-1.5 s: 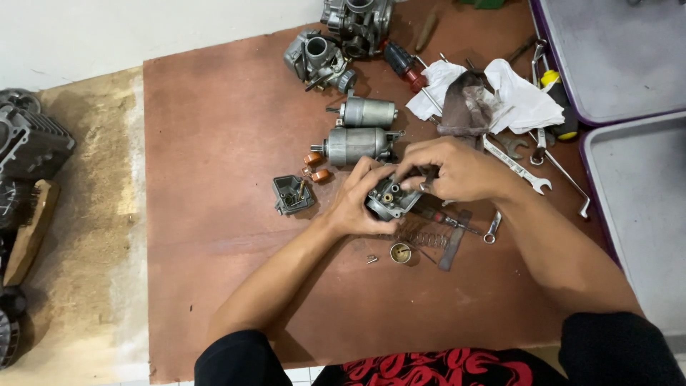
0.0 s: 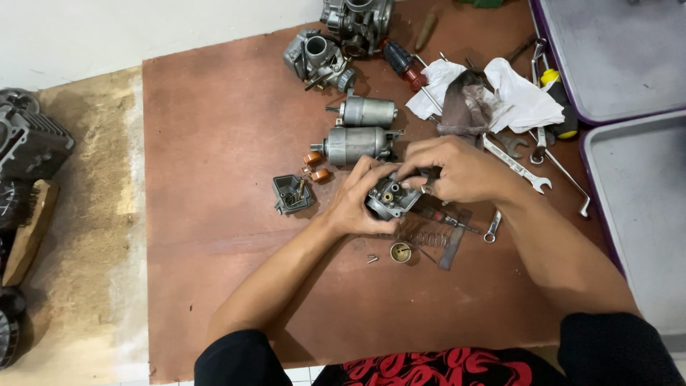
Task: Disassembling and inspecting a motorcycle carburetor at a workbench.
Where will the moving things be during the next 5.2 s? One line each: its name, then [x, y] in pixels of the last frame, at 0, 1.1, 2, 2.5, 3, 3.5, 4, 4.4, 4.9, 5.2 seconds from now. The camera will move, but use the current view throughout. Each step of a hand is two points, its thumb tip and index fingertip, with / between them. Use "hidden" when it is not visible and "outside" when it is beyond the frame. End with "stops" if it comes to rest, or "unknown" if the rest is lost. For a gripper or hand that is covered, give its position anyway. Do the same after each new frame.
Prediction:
open carburetor body: [392, 196] [398, 194] [398, 192] [400, 184] [401, 178] [407, 177] [425, 136] [457, 127] [410, 164] [398, 173]
small open-end wrench: [424, 181] [346, 169] [438, 182] [438, 180] hidden hidden hidden hidden hidden hidden
left hand: [403, 217]/[400, 166] [403, 217]/[394, 172] [403, 220]/[387, 139] [396, 212]/[392, 143] [392, 204]/[381, 133] [384, 206]/[376, 126] [351, 169]/[374, 134] [356, 166]/[377, 147] [342, 162]/[359, 144] [331, 158]/[344, 153]
right hand: [407, 186]/[398, 182] [344, 176]/[340, 165] [415, 180]/[405, 153] [420, 176]/[413, 173] [418, 205]/[403, 150] [426, 197]/[412, 142] [463, 138]/[441, 117] [484, 101]/[443, 108] [435, 172]/[415, 136] [414, 201]/[403, 143]

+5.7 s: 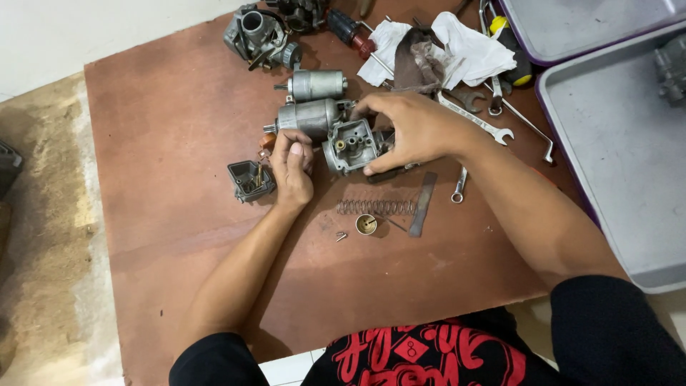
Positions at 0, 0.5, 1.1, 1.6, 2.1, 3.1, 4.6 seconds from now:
small open-end wrench: hidden hidden [403, 165] [369, 235] [321, 224] [339, 231] [334, 234]
brass cup-shaped throttle slide: [366, 224] [366, 224] [366, 224] [358, 220] [305, 206] [294, 208] [294, 208]
long coil spring: [375, 207] [375, 207] [375, 207] [342, 198] [334, 200] [320, 204] hidden
left hand: [294, 142]/[308, 140] [318, 176]/[322, 163] [311, 177]/[314, 171] [302, 172]/[306, 170] [192, 159]/[208, 152] [181, 150]/[197, 148] [196, 142]/[212, 145]
right hand: [371, 173]/[360, 114] [367, 174]/[358, 112] [392, 170]/[385, 140] [379, 222]/[356, 208] [318, 212]/[308, 196] [339, 211]/[340, 212] [325, 212]/[326, 208]

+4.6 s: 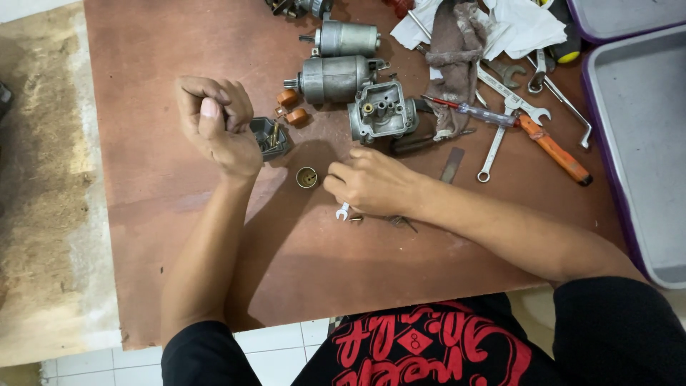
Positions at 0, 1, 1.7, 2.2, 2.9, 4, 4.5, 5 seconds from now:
open carburetor body: [382, 110] [382, 110] [382, 110] [382, 110] [382, 110] [381, 115] [320, 137] [319, 131]
small open-end wrench: [345, 209] [350, 205] [362, 203] [361, 210] [325, 200] [381, 135] [385, 165] [389, 196]
long coil spring: hidden [334, 174] [352, 169] [368, 168] [393, 167] [393, 167] [378, 171] [360, 177]
small metal screws: [355, 219] [355, 219] [355, 219] [355, 219] [310, 185] hidden hidden hidden
left hand: [207, 93]/[224, 99] [219, 95]/[230, 98] [251, 92]/[251, 92] [246, 89]/[247, 88] [242, 91]/[243, 89] [229, 88]/[229, 87] stops
right hand: [338, 185]/[338, 181] [354, 186]/[342, 172] [369, 184]/[367, 181] [375, 184]/[371, 184] [319, 186]/[314, 181] [386, 139]/[372, 83] [328, 170]/[305, 114] [375, 171]/[367, 141]

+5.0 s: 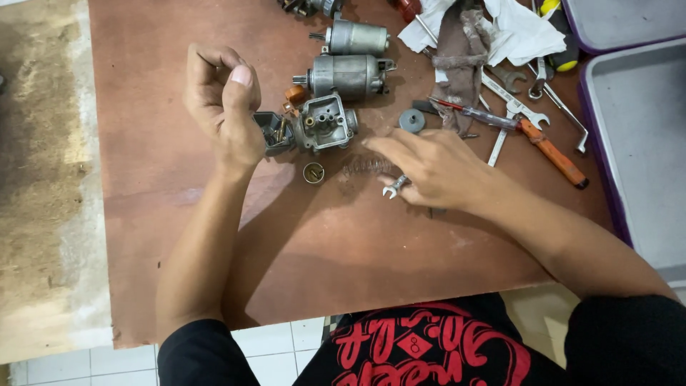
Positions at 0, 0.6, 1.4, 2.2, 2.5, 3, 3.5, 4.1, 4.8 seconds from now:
complete carburetor with float bowl: [309, 5] [309, 5] [309, 5] [309, 5] [309, 5] [309, 5] [309, 5] [309, 5] outside
small open-end wrench: [397, 187] [361, 186] [414, 171] [449, 158] stops
long coil spring: [371, 165] [342, 160] [329, 162] stops
ribbed cap with throttle slide assembly: [332, 5] [332, 5] [332, 5] [332, 5] [332, 5] [332, 5] [332, 5] [332, 5] [393, 27]
left hand: [239, 69]/[241, 68] [236, 71]/[237, 69] [236, 73]/[236, 70] [295, 74]/[292, 75] [347, 141]/[343, 100] [338, 149]/[341, 101] [327, 165]/[334, 94] [295, 146]/[289, 49] [255, 104]/[210, 14]
right hand: [377, 165]/[370, 135] [372, 163]/[368, 162] [436, 157]/[425, 152] [342, 185]/[341, 181] [325, 188]/[316, 183] [342, 182]/[340, 179] [343, 178]/[347, 176] [372, 72]/[371, 56] [300, 3]/outside

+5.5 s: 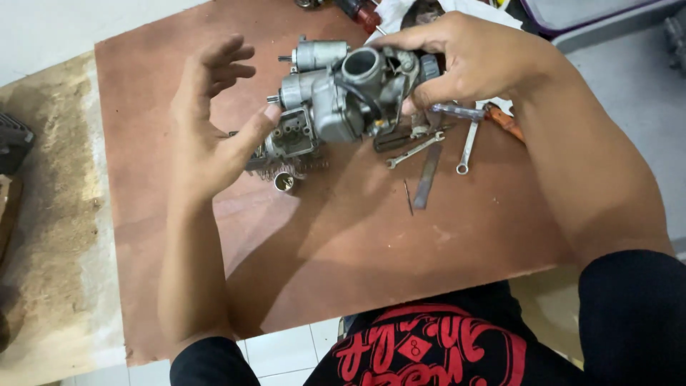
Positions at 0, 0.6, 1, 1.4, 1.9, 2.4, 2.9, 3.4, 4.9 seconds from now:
complete carburetor with float bowl: [367, 93] [391, 93] [381, 88] [373, 88] [370, 84] [357, 70] [361, 71] [378, 83] [371, 55]
round grey carburetor cap: [394, 134] [394, 134] [394, 134] [394, 134] [394, 134] [389, 139] [344, 204] stops
ribbed cap with throttle slide assembly: [430, 68] [456, 62] [442, 66] [428, 64] [419, 58] [406, 34] [409, 31] [427, 48] [426, 35]
left hand: [274, 112]/[237, 40] [404, 103]/[379, 36] [394, 130]/[361, 40] [394, 123]/[358, 45] [389, 114]/[353, 47] [376, 92]/[331, 29] [379, 92]/[334, 31] [400, 107]/[358, 34] [376, 89]/[345, 15]
right hand: [424, 114]/[374, 55] [439, 91]/[413, 63] [423, 81]/[406, 66] [419, 75]/[412, 76] [416, 61]/[417, 84] [397, 135]/[406, 147] [350, 206]/[339, 196] [431, 13]/[399, 24] outside/[418, 10]

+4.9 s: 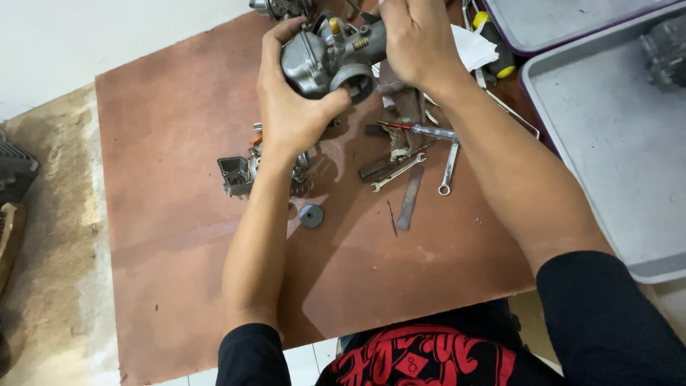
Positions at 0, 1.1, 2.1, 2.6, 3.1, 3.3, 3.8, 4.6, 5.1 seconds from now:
complete carburetor with float bowl: [330, 60] [328, 52] [316, 62] [318, 68] [322, 81] [323, 84] [318, 80] [303, 71] [280, 71]
ribbed cap with throttle slide assembly: [386, 35] [394, 23] [380, 33] [382, 50] [383, 58] [383, 63] [381, 54] [411, 43] [477, 26]
left hand: [342, 93]/[302, 22] [333, 82]/[307, 24] [322, 91]/[293, 32] [332, 107]/[294, 35] [337, 114]/[299, 45] [340, 116]/[302, 46] [332, 111]/[298, 45] [311, 102]/[280, 39] [299, 95]/[257, 36]
right hand: outside/[378, 11] [390, 3]/[413, 32] [376, 31]/[373, 20] [381, 59]/[382, 60] [381, 92]/[377, 40] [383, 72]/[380, 43] [375, 83]/[373, 40] [386, 77]/[383, 27] [437, 55]/[439, 24]

